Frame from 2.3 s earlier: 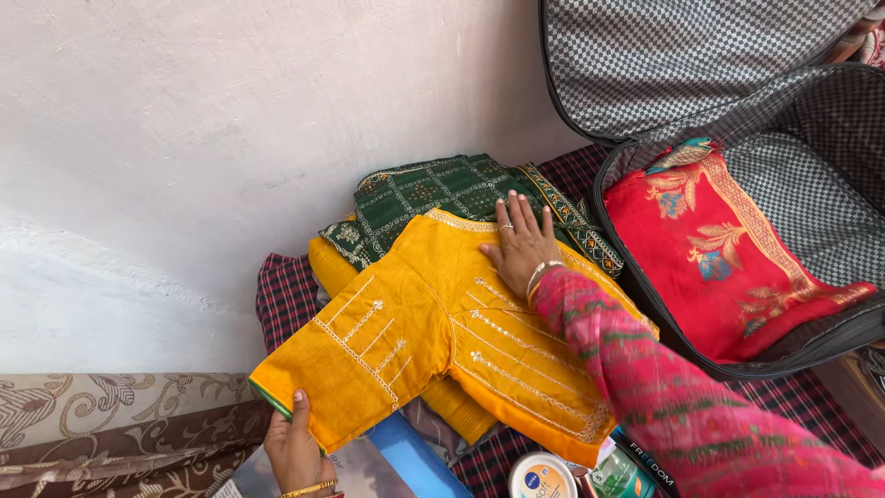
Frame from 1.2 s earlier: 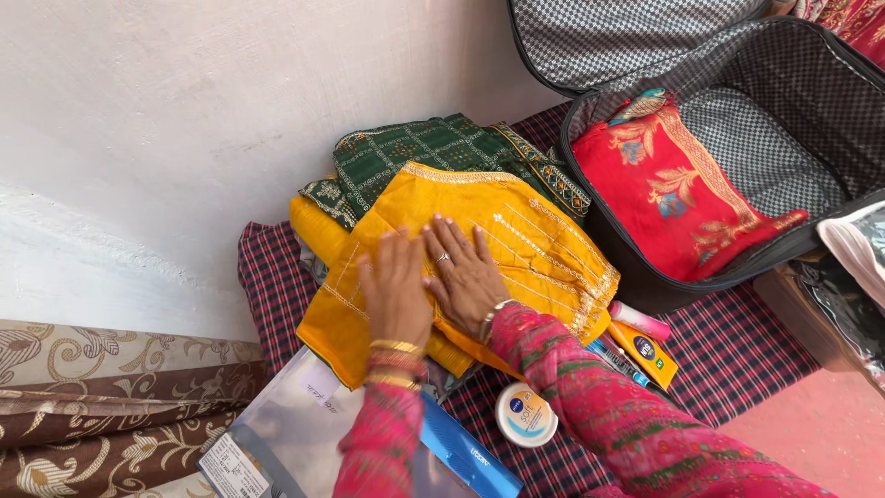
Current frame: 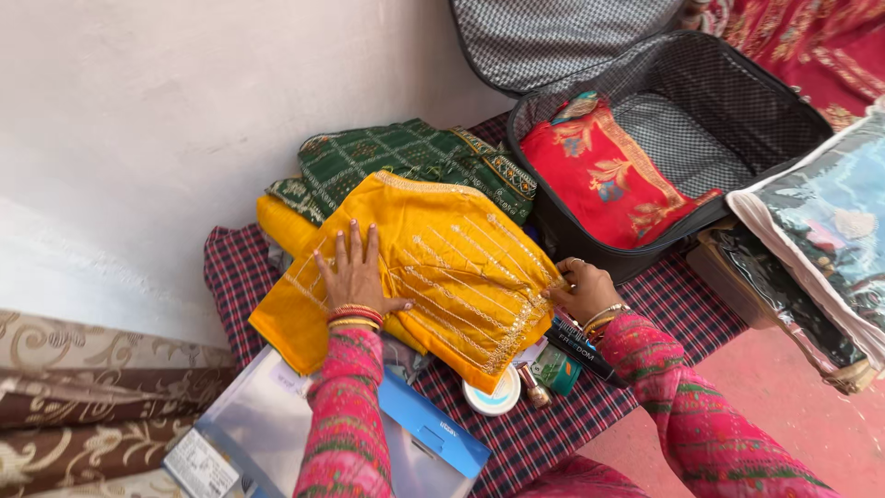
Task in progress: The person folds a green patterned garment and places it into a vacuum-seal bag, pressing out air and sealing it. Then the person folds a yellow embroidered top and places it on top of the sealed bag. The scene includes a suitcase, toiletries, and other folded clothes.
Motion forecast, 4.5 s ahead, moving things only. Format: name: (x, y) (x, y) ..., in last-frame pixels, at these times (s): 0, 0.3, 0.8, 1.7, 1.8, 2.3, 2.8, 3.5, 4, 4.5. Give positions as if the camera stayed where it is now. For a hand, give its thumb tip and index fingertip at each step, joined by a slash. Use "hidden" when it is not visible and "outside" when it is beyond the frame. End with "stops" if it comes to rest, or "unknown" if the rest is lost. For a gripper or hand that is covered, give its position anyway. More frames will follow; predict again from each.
yellow embroidered blouse: (415, 274) (404, 279) (394, 285) (404, 280) (407, 280) (482, 277) (465, 283) (438, 227) (420, 242) (420, 249)
left hand: (408, 305)/(369, 224) (428, 331)/(370, 331) (389, 329)/(381, 327) (327, 316)/(302, 316) (332, 308)/(300, 307) (476, 318)/(491, 281) (421, 257)/(388, 246) (410, 203)/(370, 159) (458, 263)/(381, 227) (455, 267)/(377, 236)
right hand: (545, 285)/(558, 265) (499, 279)/(504, 234) (474, 276)/(480, 221) (424, 289)/(406, 245) (421, 290)/(403, 247) (455, 196)/(424, 224) (478, 261)/(473, 231) (464, 213)/(465, 183) (377, 254)/(358, 212) (398, 191)/(395, 155)

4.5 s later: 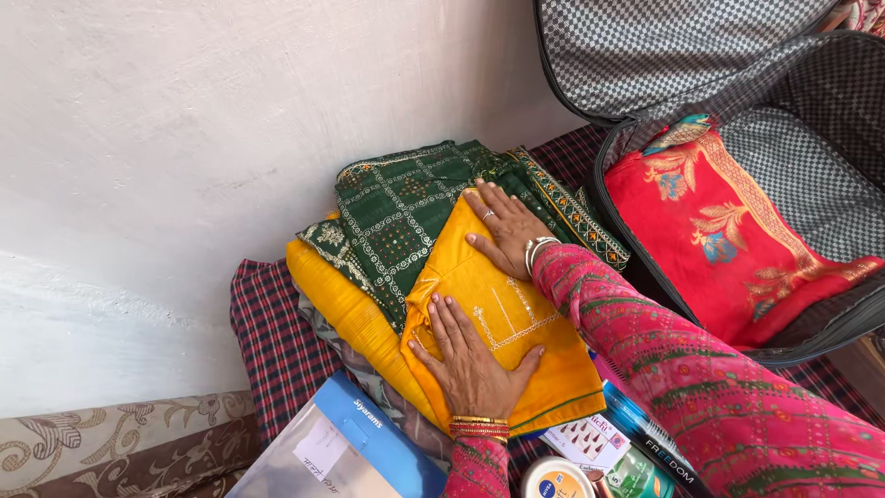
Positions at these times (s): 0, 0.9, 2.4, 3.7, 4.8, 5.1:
yellow embroidered blouse: (495, 315) (574, 305) outside outside outside outside
blue and clear plastic garment bag: (329, 457) (329, 457) (329, 457) outside outside outside
left hand: (540, 347)/(444, 301) (556, 341)/(518, 318) outside outside outside outside
right hand: (470, 236)/(469, 188) (597, 331)/(591, 256) (697, 416)/(637, 341) outside outside/(493, 493) outside/(551, 449)

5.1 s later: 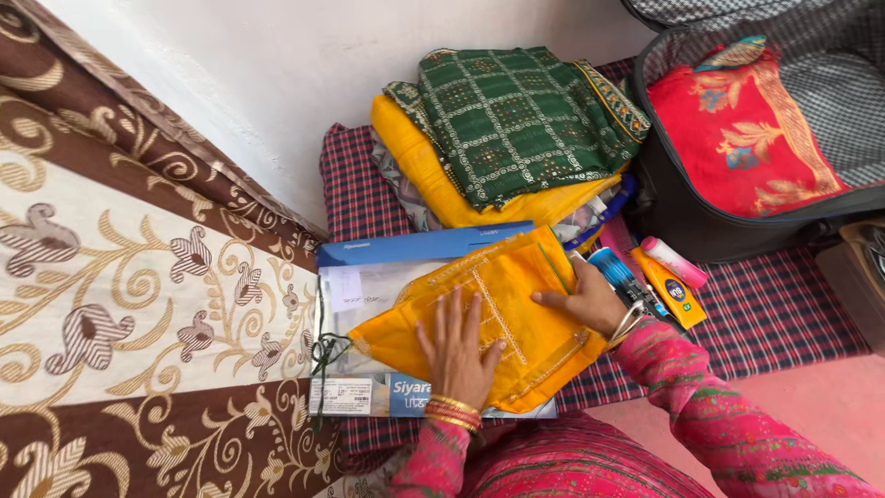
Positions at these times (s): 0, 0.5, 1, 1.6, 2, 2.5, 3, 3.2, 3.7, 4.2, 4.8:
yellow embroidered blouse: (484, 321) (493, 326) (505, 330) (526, 304) (547, 226) (551, 230) (550, 243) (546, 240) (546, 244) (558, 266) (567, 145)
left hand: (499, 337)/(473, 290) (508, 353)/(476, 303) (481, 354)/(417, 316) (477, 316)/(467, 303) (503, 208)/(454, 170) (532, 289)/(448, 278) (533, 298)/(447, 292) (532, 298)/(448, 291) (523, 302)/(444, 289) (520, 290)/(505, 280) (577, 272)/(506, 198)
right hand: (532, 292)/(540, 253) (472, 348)/(470, 293) (554, 287)/(592, 231) (548, 290)/(591, 208) (571, 242)/(564, 236) (552, 263)/(559, 211) (550, 136)/(560, 79) (533, 238)/(506, 193) (575, 146)/(596, 91) (583, 273)/(577, 264) (584, 247)/(575, 215)

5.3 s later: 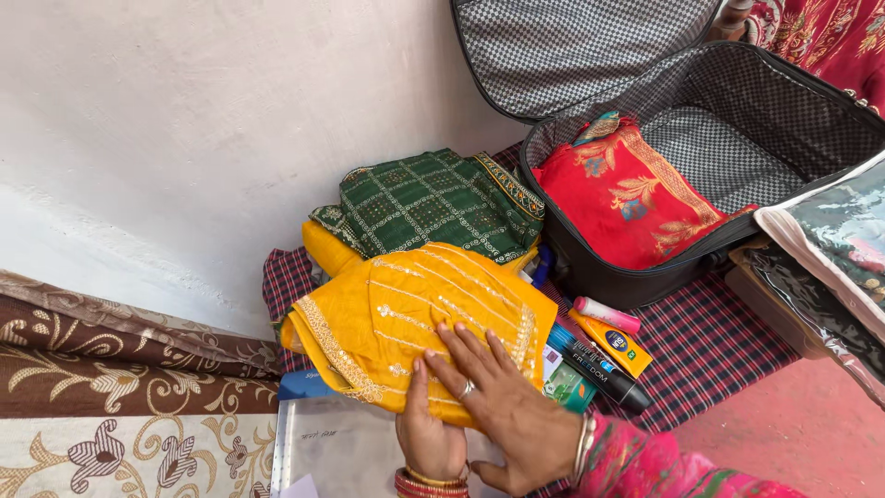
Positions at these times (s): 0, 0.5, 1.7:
yellow embroidered blouse: (422, 325) (416, 409) (397, 415)
left hand: (412, 368)/(425, 338) (436, 394)/(367, 364) (469, 323)/(438, 292)
right hand: (471, 448)/(430, 349) (468, 450)/(445, 420) (506, 264)/(528, 233)

